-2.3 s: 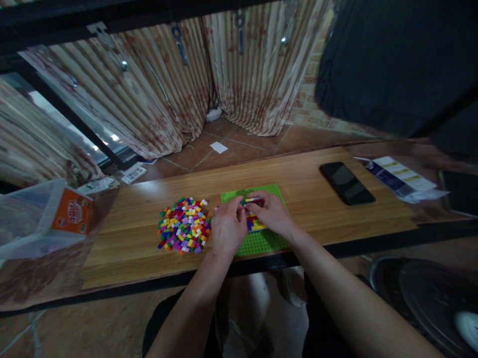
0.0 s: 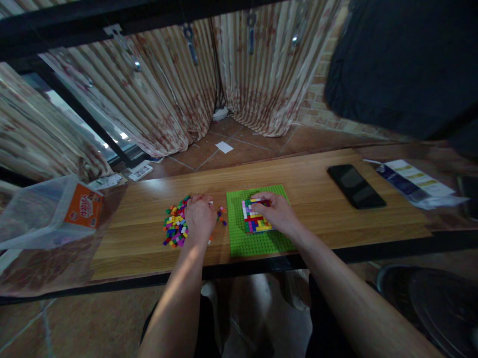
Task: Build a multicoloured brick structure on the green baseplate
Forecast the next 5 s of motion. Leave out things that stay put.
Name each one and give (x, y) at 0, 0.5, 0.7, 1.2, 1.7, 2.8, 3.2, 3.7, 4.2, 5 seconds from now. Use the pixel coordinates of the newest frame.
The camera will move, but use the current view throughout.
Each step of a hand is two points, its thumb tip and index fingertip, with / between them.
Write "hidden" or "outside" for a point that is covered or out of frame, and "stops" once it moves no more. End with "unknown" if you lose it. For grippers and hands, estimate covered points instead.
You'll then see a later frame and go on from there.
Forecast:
small green brick: hidden hidden hidden hidden hidden (228, 202) (230, 203) (231, 204) (235, 205) (248, 203)
left hand: (209, 204)/(212, 201) (209, 205)/(212, 203) (209, 204)/(212, 204) (209, 205)/(213, 205) (209, 203)/(212, 205) (228, 203)/(234, 203) (229, 204)/(236, 204) (232, 205)/(233, 200) (235, 206)/(240, 206) (248, 212)/(249, 203)

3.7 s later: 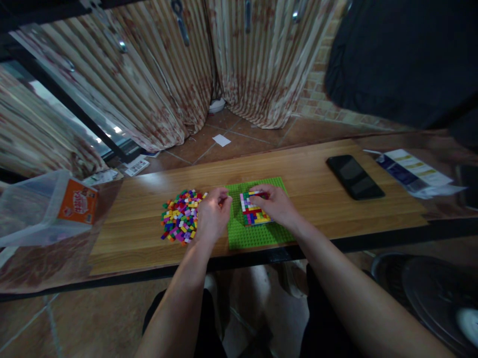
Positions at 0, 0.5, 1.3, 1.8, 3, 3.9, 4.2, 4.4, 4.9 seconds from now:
small green brick: (229, 197) (233, 198) (246, 196) (246, 196) hidden hidden hidden hidden hidden
left hand: (229, 199)/(230, 193) (233, 199)/(237, 199) (246, 205)/(247, 196) (245, 204)/(246, 193) (206, 202)/(211, 194) (197, 207)/(202, 204) stops

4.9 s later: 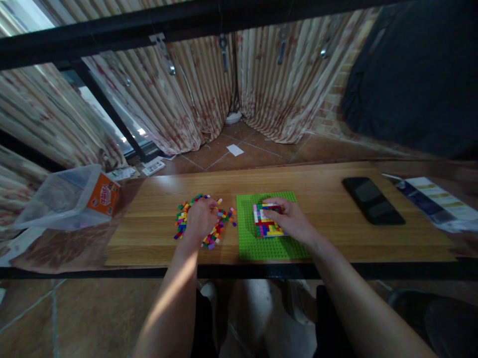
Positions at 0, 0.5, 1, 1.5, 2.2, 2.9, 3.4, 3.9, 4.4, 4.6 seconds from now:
left hand: (214, 210)/(219, 208) (250, 211)/(250, 209) (254, 213)/(257, 212) (254, 213)/(257, 212) (256, 212)/(258, 214) (255, 207)/(255, 211) (255, 207)/(257, 211) (206, 208)/(214, 207) (207, 211)/(211, 208) (210, 208)/(211, 208)

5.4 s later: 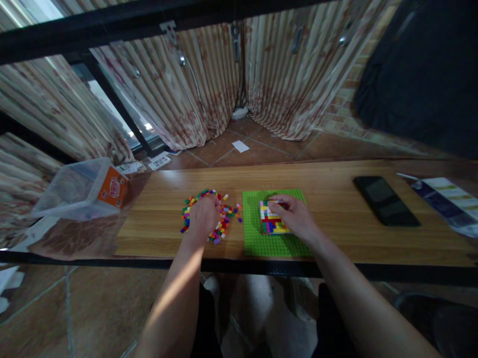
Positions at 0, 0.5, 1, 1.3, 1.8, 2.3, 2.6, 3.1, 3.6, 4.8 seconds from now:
small yellow brick: hidden hidden (244, 203) (256, 207) (263, 209) stops
left hand: (216, 205)/(218, 206) (220, 206)/(223, 205) (248, 207)/(248, 200) (261, 211)/(260, 209) (267, 213)/(263, 214) (268, 210)/(261, 213) (270, 210)/(262, 213) (270, 208)/(260, 211) (245, 197)/(243, 204) (258, 201)/(259, 203)
right hand: (269, 203)/(267, 202) (269, 204)/(267, 202) (269, 203)/(267, 201) (269, 202)/(266, 200) (269, 203)/(266, 200) (268, 204)/(267, 200) (267, 209)/(268, 198) (267, 208)/(267, 198) (271, 204)/(269, 199) (282, 191)/(276, 192)

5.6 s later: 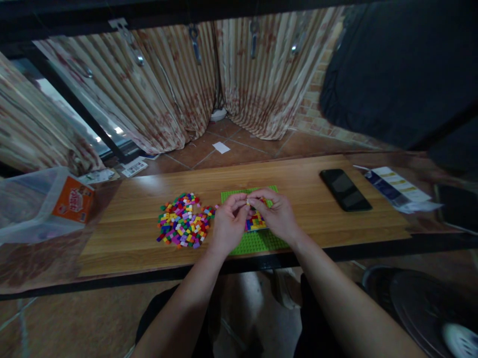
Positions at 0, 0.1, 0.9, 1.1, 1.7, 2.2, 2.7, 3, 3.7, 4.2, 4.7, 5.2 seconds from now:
small cream brick: (248, 201) (247, 202) (238, 201) (239, 201) (246, 205) (258, 210) (261, 205) (263, 205) (261, 204) (261, 205) hidden hidden
left hand: (251, 206)/(251, 199) (249, 205)/(248, 197) (237, 203)/(239, 200) (239, 204)/(241, 202) (245, 208)/(249, 206) (256, 212)/(262, 213) (259, 209)/(264, 210) (261, 208)/(266, 207) (258, 210)/(261, 201) (260, 210)/(263, 201) (218, 211)/(228, 210) (217, 221)/(224, 224)
right hand: (250, 200)/(246, 202) (256, 198)/(253, 200) (266, 208)/(267, 209) (265, 209)/(269, 207) (265, 210)/(270, 207) (264, 206)/(265, 205) (263, 215)/(263, 209) (268, 209)/(265, 206) (264, 207)/(263, 202) (263, 206)/(263, 201) (262, 204)/(263, 203) (262, 202)/(263, 203)

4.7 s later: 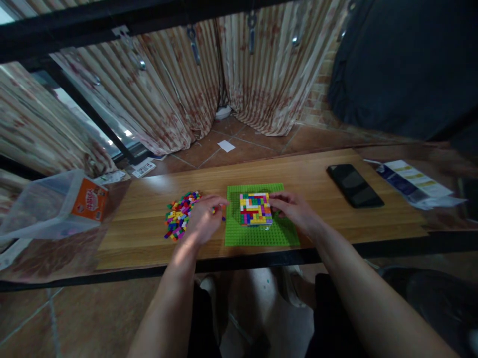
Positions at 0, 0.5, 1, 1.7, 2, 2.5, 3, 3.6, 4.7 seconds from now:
small purple brick: hidden (224, 216) (244, 206) (262, 202) (262, 202) (263, 202) (263, 201) (263, 201) hidden
left hand: (222, 209)/(232, 208) (221, 219)/(228, 221) (241, 208)/(248, 206) (261, 209)/(265, 200) (261, 207)/(264, 201) (260, 208)/(266, 199) (262, 207)/(266, 197) (261, 206)/(265, 195) (261, 211)/(266, 198)

